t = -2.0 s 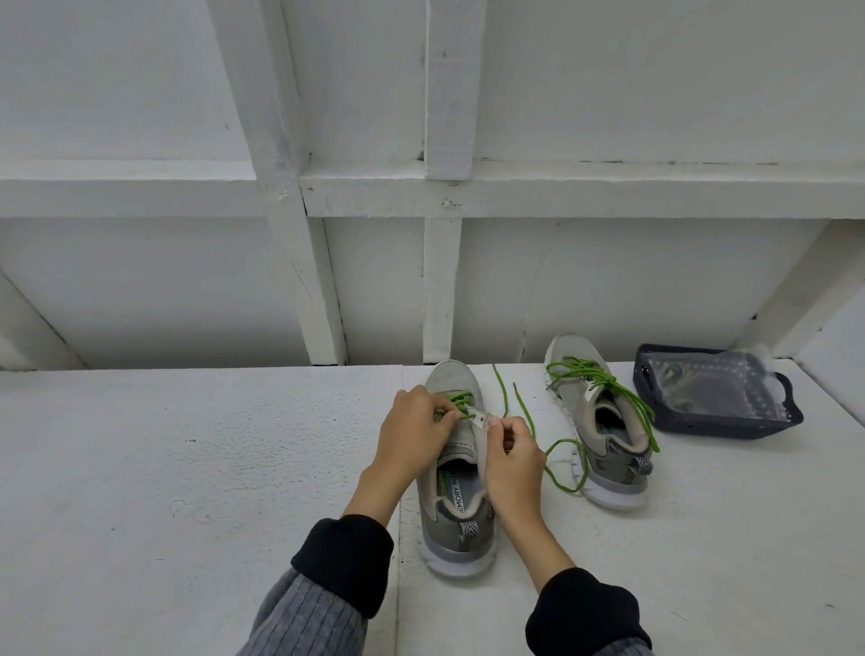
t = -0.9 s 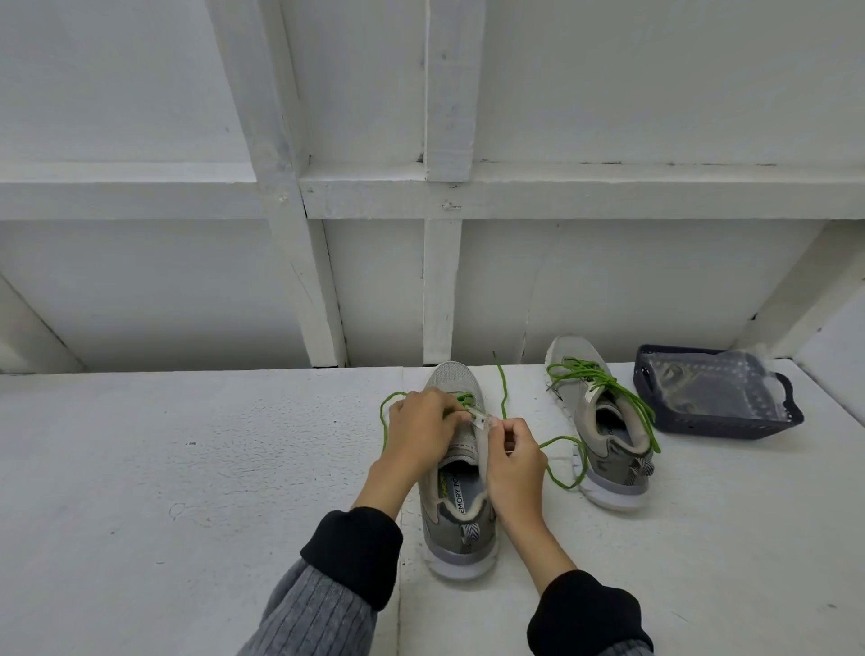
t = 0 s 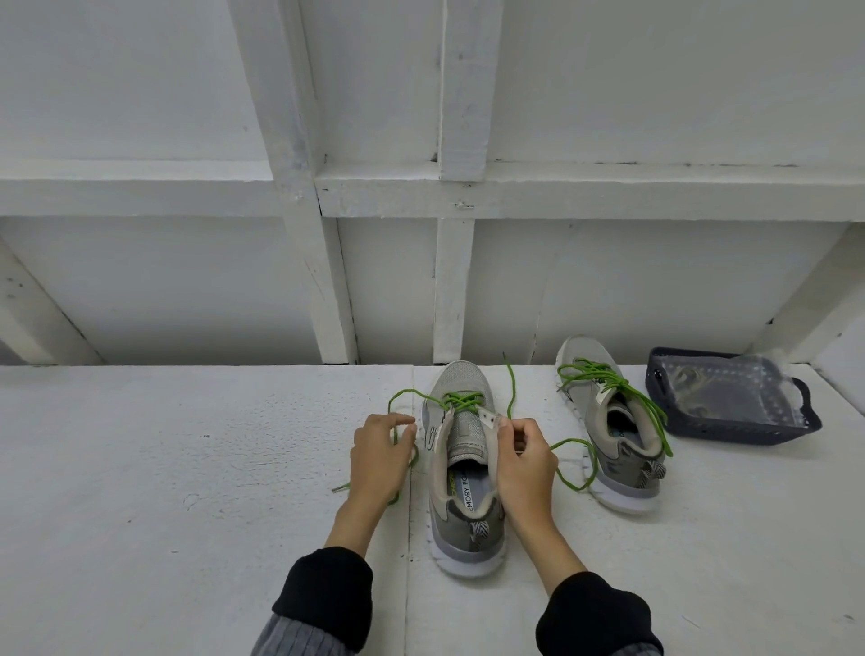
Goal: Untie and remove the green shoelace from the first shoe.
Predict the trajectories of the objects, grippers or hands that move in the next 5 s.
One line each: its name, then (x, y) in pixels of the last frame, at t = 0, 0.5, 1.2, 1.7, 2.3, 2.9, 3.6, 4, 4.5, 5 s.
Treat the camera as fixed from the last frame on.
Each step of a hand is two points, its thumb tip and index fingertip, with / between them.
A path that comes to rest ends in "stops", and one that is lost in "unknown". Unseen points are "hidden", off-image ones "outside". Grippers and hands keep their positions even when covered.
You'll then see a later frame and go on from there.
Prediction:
green shoelace: (459, 403) (462, 402) (447, 404) (458, 399) (455, 405) (469, 403) (479, 396) (468, 404) (481, 407) (486, 409)
left hand: (413, 423)/(419, 421) (431, 406)/(434, 414) (429, 411)/(438, 413) (424, 416)/(434, 417) (432, 419)/(444, 420) stops
right hand: (504, 419)/(498, 436) (503, 409)/(503, 423) (457, 401)/(445, 396) (481, 379)/(478, 383) (458, 406)/(459, 405) (478, 367)/(477, 375) (495, 349)/(483, 355) (453, 402)/(459, 401) (501, 366)/(496, 382) (513, 418)/(504, 420)

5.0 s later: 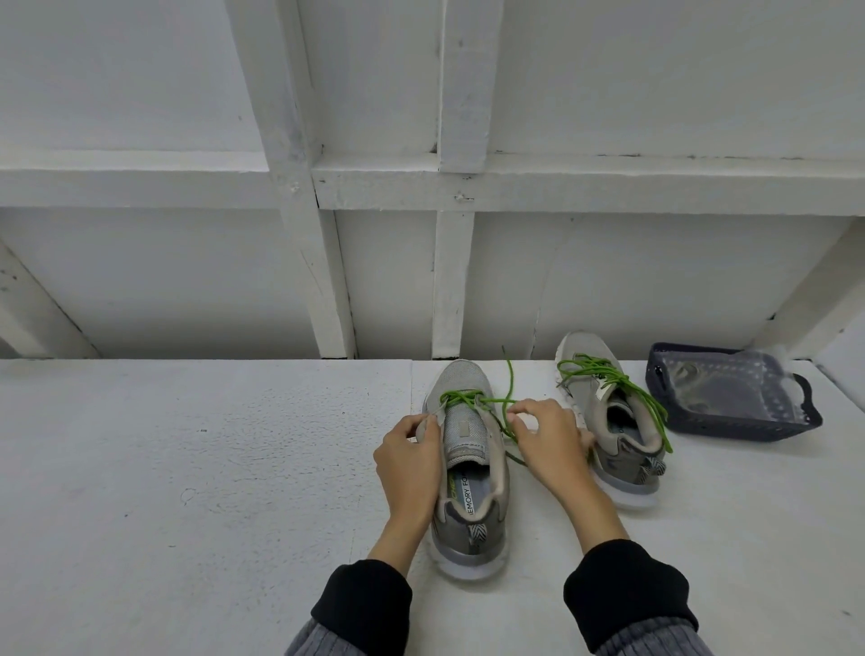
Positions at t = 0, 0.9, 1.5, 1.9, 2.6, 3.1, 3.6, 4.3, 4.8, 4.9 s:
green shoelace: (485, 404) (495, 405) (495, 404) (481, 401) (480, 400) (485, 402) (467, 400) (468, 399) (460, 399) (460, 399)
left hand: (429, 415)/(439, 416) (475, 401)/(473, 401) (472, 390)/(475, 392) (431, 362)/(441, 372) (443, 364)/(450, 377) (479, 396)/(477, 403) (405, 367)/(412, 379) (470, 410)/(456, 402) (432, 409)/(435, 414) (432, 410)/(436, 415)
right hand: (512, 413)/(503, 415) (508, 417)/(513, 444) (506, 415)/(510, 443) (508, 415)/(505, 441) (504, 414)/(501, 440) (505, 413)/(500, 439) (504, 415)/(503, 442) (504, 413)/(504, 439) (496, 406)/(496, 408) (484, 391)/(478, 382)

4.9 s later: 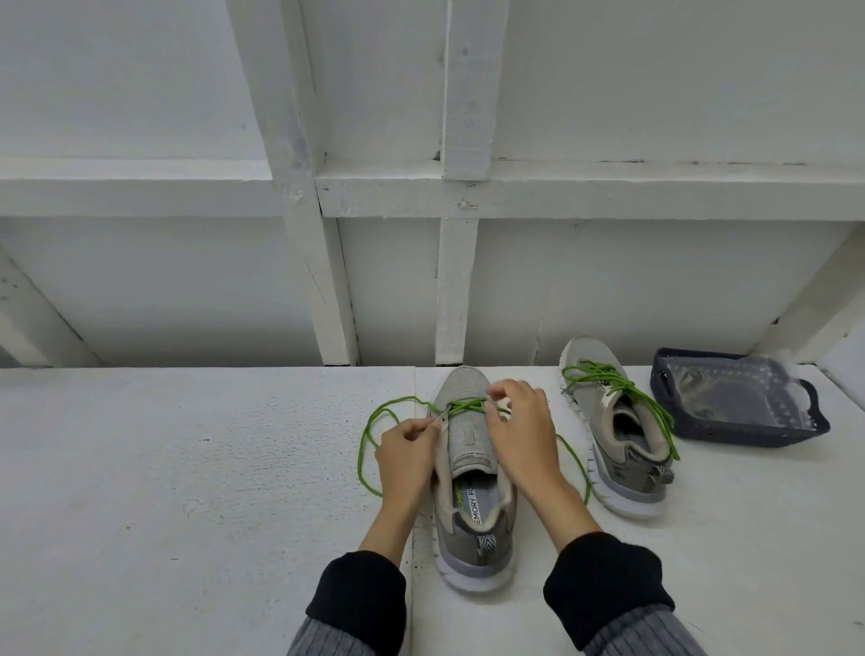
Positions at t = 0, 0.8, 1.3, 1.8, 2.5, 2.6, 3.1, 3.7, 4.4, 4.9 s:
green shoelace: (465, 407) (464, 405) (462, 405) (460, 409) (468, 408) (467, 409) (479, 407) (471, 410) (502, 424) (501, 412)
left hand: (437, 419)/(442, 424) (436, 419)/(442, 423) (435, 420)/(441, 420) (434, 420)/(441, 423) (434, 420)/(441, 423) (435, 422)/(442, 423) (436, 420)/(443, 421) (436, 420)/(443, 422) (450, 412)/(451, 405) (472, 414)/(477, 408)
right hand: (490, 400)/(483, 391) (500, 382)/(486, 359) (465, 386)/(461, 392) (460, 408)/(467, 412) (475, 393)/(473, 393) (457, 409)/(464, 402) (485, 365)/(477, 374) (465, 405)/(484, 421) (523, 399)/(532, 385) (505, 422)/(512, 440)

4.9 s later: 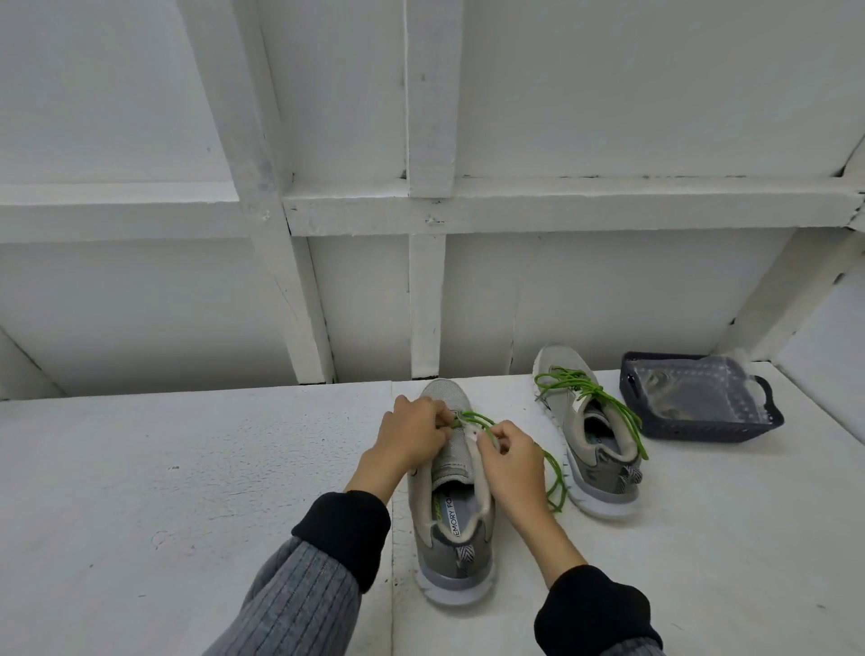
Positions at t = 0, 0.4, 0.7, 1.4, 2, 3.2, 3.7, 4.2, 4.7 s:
green shoelace: (476, 422) (448, 415) (474, 422) (480, 420) (482, 420) (476, 418) (442, 421) (466, 417) (432, 418)
left hand: (448, 425)/(453, 419) (394, 399)/(398, 404) (453, 407)/(459, 405) (451, 412)/(442, 415) (446, 403)/(450, 398) (457, 417)/(450, 424) (384, 383)/(390, 392) (460, 419)/(455, 419) (389, 401)/(390, 411)
right hand: (480, 432)/(487, 449) (484, 433)/(480, 446) (491, 416)/(515, 448) (486, 435)/(489, 460) stops

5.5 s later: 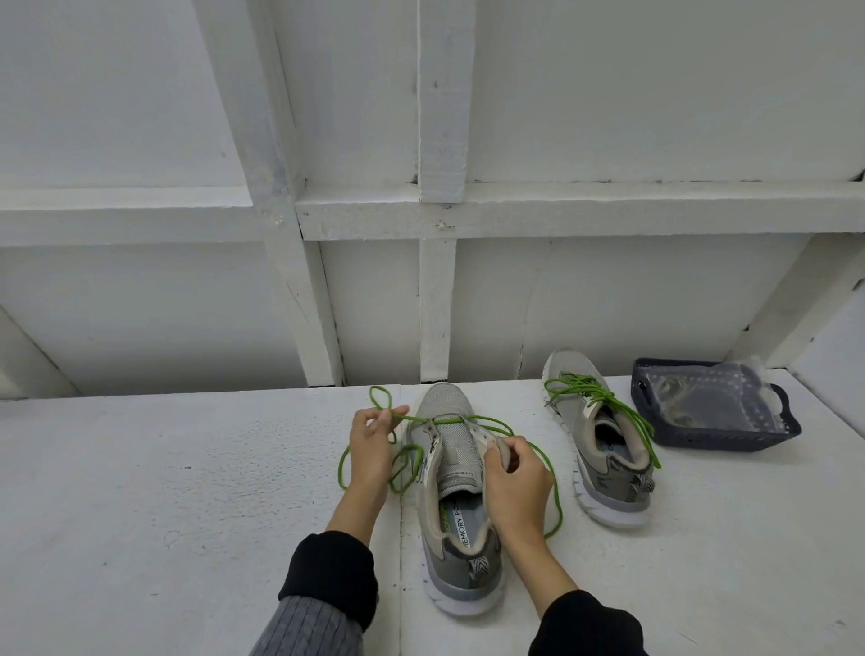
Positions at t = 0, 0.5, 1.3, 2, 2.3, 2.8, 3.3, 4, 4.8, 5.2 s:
grey sneaker: (457, 500) (458, 499) (459, 499) (459, 499) (459, 498) (459, 499) (460, 499) (459, 499) (457, 500) (484, 478)
green shoelace: (406, 440) (403, 443) (400, 437) (384, 438) (352, 438) (335, 448) (333, 446) (335, 444) (332, 449) (351, 445)
left hand: (384, 410)/(389, 415) (380, 421)/(365, 398) (392, 419)/(386, 395) (366, 420)/(364, 402) (412, 413)/(417, 423) (384, 418)/(383, 400) (391, 409)/(397, 414) (415, 412)/(413, 419) (399, 414)/(403, 423) (356, 416)/(364, 422)
right hand: (495, 445)/(492, 462) (500, 447)/(500, 467) (499, 445)/(496, 463) (497, 445)/(494, 462) (497, 444)/(493, 460) (496, 445)/(495, 463) (499, 446)/(498, 465) (497, 445)/(496, 464) (494, 443)/(494, 464) (521, 425)/(524, 452)

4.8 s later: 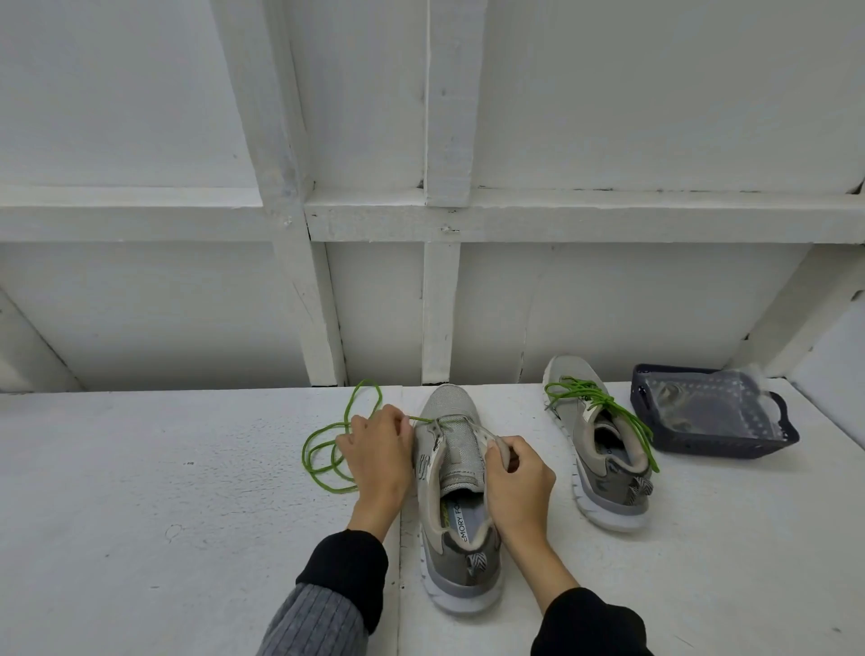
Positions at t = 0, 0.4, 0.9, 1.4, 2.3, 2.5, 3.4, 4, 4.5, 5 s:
grey sneaker: (457, 499) (485, 478) (497, 467) stops
green shoelace: (334, 446) (353, 443) (352, 447) (346, 448) (416, 356) (469, 375) (516, 394) (584, 412) (617, 385) (747, 436)
left hand: (401, 413)/(404, 423) (358, 415)/(366, 421) (430, 477)/(424, 476) (416, 491)/(415, 488) (411, 341)/(412, 370) (467, 359)/(464, 385) (402, 287)/(412, 306) (543, 379)/(546, 363) (571, 359)/(594, 380) (765, 430)/(750, 443)
right hand: (494, 444)/(494, 464) (522, 426)/(524, 453) (513, 410)/(518, 396) (489, 418)/(478, 409) (549, 401)/(539, 402) (483, 389)/(488, 356) (531, 367)/(516, 391) (648, 331)/(634, 377) (675, 370)/(647, 385) (838, 528)/(828, 524)

